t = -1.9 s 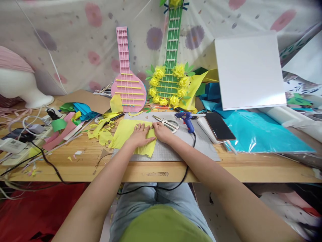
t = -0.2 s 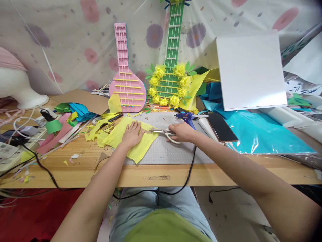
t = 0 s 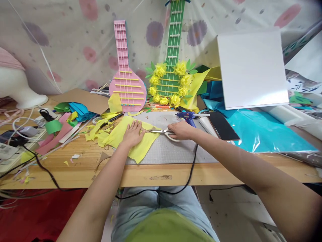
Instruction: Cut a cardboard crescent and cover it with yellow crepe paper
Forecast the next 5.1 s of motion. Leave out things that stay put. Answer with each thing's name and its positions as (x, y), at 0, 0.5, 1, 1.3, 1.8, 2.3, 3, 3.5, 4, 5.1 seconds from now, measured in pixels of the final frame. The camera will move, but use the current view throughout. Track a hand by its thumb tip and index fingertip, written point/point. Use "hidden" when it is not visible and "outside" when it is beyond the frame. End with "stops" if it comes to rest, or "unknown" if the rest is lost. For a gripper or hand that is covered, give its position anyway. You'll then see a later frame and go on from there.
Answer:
white-handled scissors: (165, 132) (165, 132) (165, 130) (165, 131) (164, 131) (163, 133) (162, 134) (162, 134) (161, 134) (159, 134)
right hand: (169, 136)/(171, 132) (170, 135)/(171, 131) (169, 133)/(171, 130) (169, 134)/(170, 131) (168, 135)/(170, 132) (166, 136)/(169, 134) (164, 138)/(167, 134) (163, 138)/(167, 134) (164, 138)/(168, 134) (161, 138)/(166, 134)

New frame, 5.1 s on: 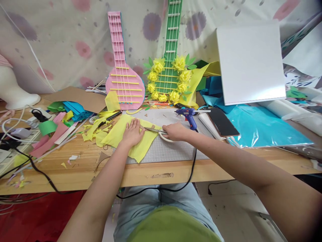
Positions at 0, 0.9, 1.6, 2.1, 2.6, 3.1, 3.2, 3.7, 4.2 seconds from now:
yellow crepe paper sheet: (131, 136) (130, 136) (130, 136) (131, 135) (135, 141) (136, 142) (137, 132) (148, 103) (148, 114)
brown cardboard crescent: (148, 128) (148, 128) (147, 129) (148, 129) (144, 134) (143, 132) (143, 123) (157, 106) (153, 113)
white-handled scissors: (160, 132) (160, 133) (163, 120) (171, 116) stops
left hand: (144, 129)/(138, 120) (144, 129)/(139, 120) (143, 128)/(137, 119) (149, 136)/(151, 128) (133, 119)/(133, 123) (127, 117)/(128, 113) (122, 114)/(122, 110) (157, 124)/(155, 126) (153, 119)/(149, 116)
right hand: (161, 136)/(165, 132) (161, 136)/(165, 132) (163, 125)/(167, 122) (157, 121)/(156, 117) (151, 123)/(148, 124) (147, 124)/(142, 119) (149, 116)/(144, 112) (165, 107)/(167, 102) (160, 115)/(164, 113)

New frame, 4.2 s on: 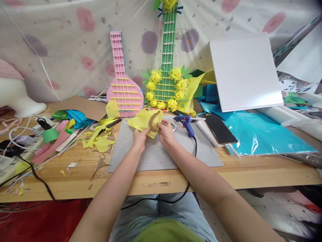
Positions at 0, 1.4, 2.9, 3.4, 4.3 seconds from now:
yellow crepe paper sheet: (146, 122) (143, 127) (136, 123) stops
brown cardboard crescent: (151, 120) (146, 133) (141, 129) stops
blue hot glue gun: (185, 122) (185, 122) (183, 113) (158, 132) (156, 135)
left hand: (151, 127)/(147, 123) (147, 131)/(143, 128) (136, 133)/(134, 129) (136, 131)/(134, 128) (137, 130)/(135, 129)
right hand: (158, 123)/(162, 120) (156, 124)/(157, 124) (178, 116)/(177, 119) (155, 138)/(156, 135) (153, 141)/(154, 137)

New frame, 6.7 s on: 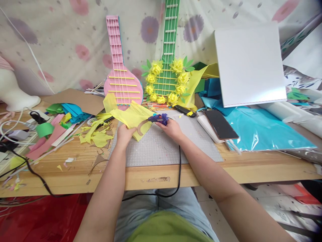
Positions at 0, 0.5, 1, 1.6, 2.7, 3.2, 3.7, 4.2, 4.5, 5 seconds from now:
brown cardboard crescent: (141, 125) (141, 125) (141, 125) (140, 125) (140, 124) (140, 125) (140, 125) (140, 125) (138, 125) (133, 119)
blue hot glue gun: (160, 119) (162, 118) (162, 119) (160, 120) (155, 126) (157, 129) (156, 131) (177, 114) (188, 114) (186, 119)
left hand: (137, 128)/(134, 124) (137, 129)/(134, 124) (137, 129)/(134, 123) (137, 129)/(134, 123) (138, 127)/(133, 123) (138, 128)/(134, 122) (138, 128)/(134, 122) (135, 128)/(133, 124) (131, 126)/(131, 125) (125, 120)/(125, 118)
right hand: (156, 122)/(160, 121) (158, 121)/(163, 123) (158, 122)/(163, 124) (156, 124)/(161, 125) (151, 132)/(153, 128) (153, 134)/(157, 132) (153, 136)/(157, 134) (171, 117)/(173, 121) (183, 117)/(187, 121) (183, 127)/(194, 130)

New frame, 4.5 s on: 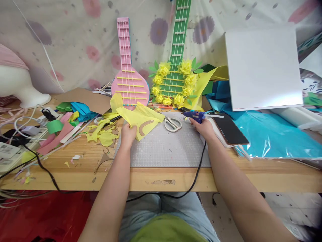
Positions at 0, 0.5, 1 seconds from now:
brown cardboard crescent: (143, 125) (139, 119) (147, 120)
left hand: (136, 127)/(136, 125) (131, 120)/(131, 118) (140, 120)/(139, 118)
right hand: (190, 119)/(193, 123) (190, 129)/(201, 133) (160, 118)/(160, 116)

